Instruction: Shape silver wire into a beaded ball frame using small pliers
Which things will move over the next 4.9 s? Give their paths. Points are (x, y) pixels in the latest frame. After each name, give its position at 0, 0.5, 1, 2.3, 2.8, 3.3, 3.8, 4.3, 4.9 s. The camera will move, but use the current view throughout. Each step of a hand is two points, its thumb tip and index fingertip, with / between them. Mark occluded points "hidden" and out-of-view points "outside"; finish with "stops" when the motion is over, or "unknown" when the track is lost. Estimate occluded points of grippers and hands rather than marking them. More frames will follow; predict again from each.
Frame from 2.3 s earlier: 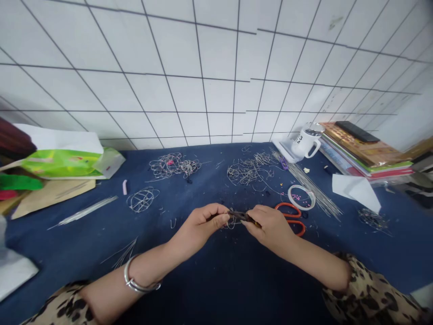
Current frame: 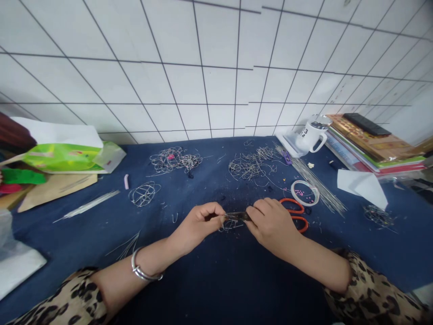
small dark pliers with yellow-marked handles: (243, 216) (250, 210) (245, 216) (244, 216) (246, 215) (244, 216) (243, 216) (252, 209) (248, 218)
beaded silver wire ball frame: (230, 223) (229, 222) (230, 224) (231, 223) (233, 222) (235, 235) (234, 236) (233, 231) (233, 233)
left hand: (226, 217)/(224, 224) (225, 216)/(224, 222) (226, 218)/(225, 224) (226, 218)/(223, 224) (226, 217)/(224, 225) (231, 225)/(230, 228) (231, 226)/(234, 228) (229, 221)/(232, 224) (230, 221)/(231, 228)
right hand: (247, 219)/(249, 216) (252, 215)/(253, 213) (249, 219)/(251, 216) (250, 220)/(251, 215) (252, 219)/(253, 214) (248, 218)/(248, 213) (246, 218)/(247, 215) (253, 213)/(255, 211) (256, 220)/(257, 218)

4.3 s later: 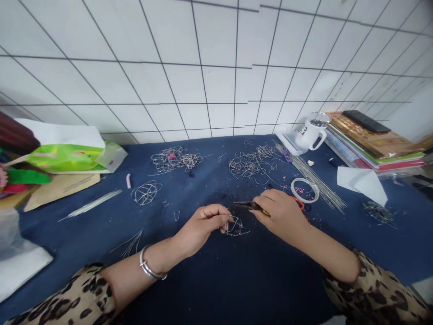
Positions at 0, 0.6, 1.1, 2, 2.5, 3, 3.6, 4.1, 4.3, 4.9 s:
small dark pliers with yellow-marked handles: (252, 206) (248, 214) (245, 217) (243, 221) (244, 218) (244, 217) (245, 218) (244, 219) stops
beaded silver wire ball frame: (233, 227) (233, 229) (232, 231) (230, 235) (233, 229) (232, 228) (232, 229) (232, 232) (231, 232) (230, 236)
left hand: (230, 217)/(232, 220) (230, 218)/(232, 225) (231, 220)/(232, 230) (230, 222)/(230, 233) (230, 219)/(233, 224) (231, 219)/(233, 225) (230, 220)/(229, 229) (230, 222)/(230, 230) (230, 222)/(230, 231) (230, 226)/(227, 236)
right hand: (253, 210)/(255, 207) (257, 217)/(257, 214) (253, 217)/(253, 214) (251, 220)/(255, 222) (245, 222)/(253, 223) stops

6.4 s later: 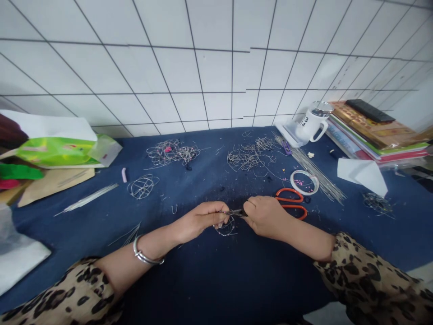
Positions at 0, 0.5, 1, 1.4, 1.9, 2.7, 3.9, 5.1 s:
small dark pliers with yellow-marked handles: (240, 213) (241, 209) (241, 211) (240, 213) (240, 213) (251, 200) (247, 221) (239, 202)
beaded silver wire ball frame: (225, 226) (228, 219) (227, 221) (227, 223) (225, 224) (234, 214) (236, 231) (225, 220)
left hand: (227, 215)/(227, 223) (227, 212)/(226, 220) (227, 215)/(227, 223) (227, 216)/(227, 223) (227, 215)/(227, 223) (227, 206)/(230, 211) (231, 218)/(234, 218) (221, 209)/(221, 211)
right hand: (243, 215)/(249, 213) (245, 213)/(251, 211) (244, 214)/(250, 212) (243, 215)/(249, 212) (242, 215)/(249, 213) (247, 209)/(248, 208) (245, 233)/(251, 234) (234, 216)/(234, 209)

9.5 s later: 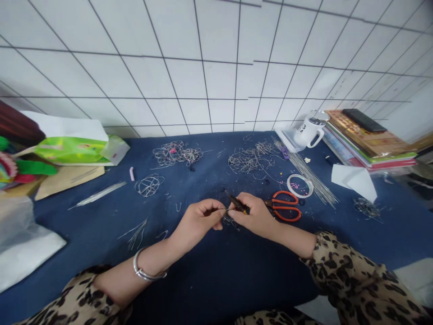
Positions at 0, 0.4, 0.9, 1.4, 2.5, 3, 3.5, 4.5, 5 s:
left hand: (225, 210)/(227, 213) (226, 213)/(226, 215) (224, 210)/(225, 213) (221, 205)/(222, 207) (222, 208)/(219, 210) (223, 207)/(222, 211) stops

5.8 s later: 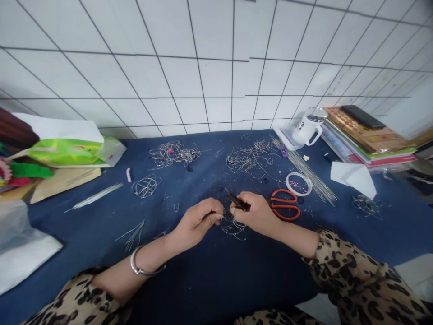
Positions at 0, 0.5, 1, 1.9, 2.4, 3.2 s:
left hand: (220, 215)/(222, 220) (220, 210)/(220, 212) stops
right hand: (235, 209)/(235, 212) (232, 210)/(233, 213) (232, 209)/(237, 213) (232, 209)/(234, 212) (228, 207)/(225, 208) (230, 208)/(229, 211)

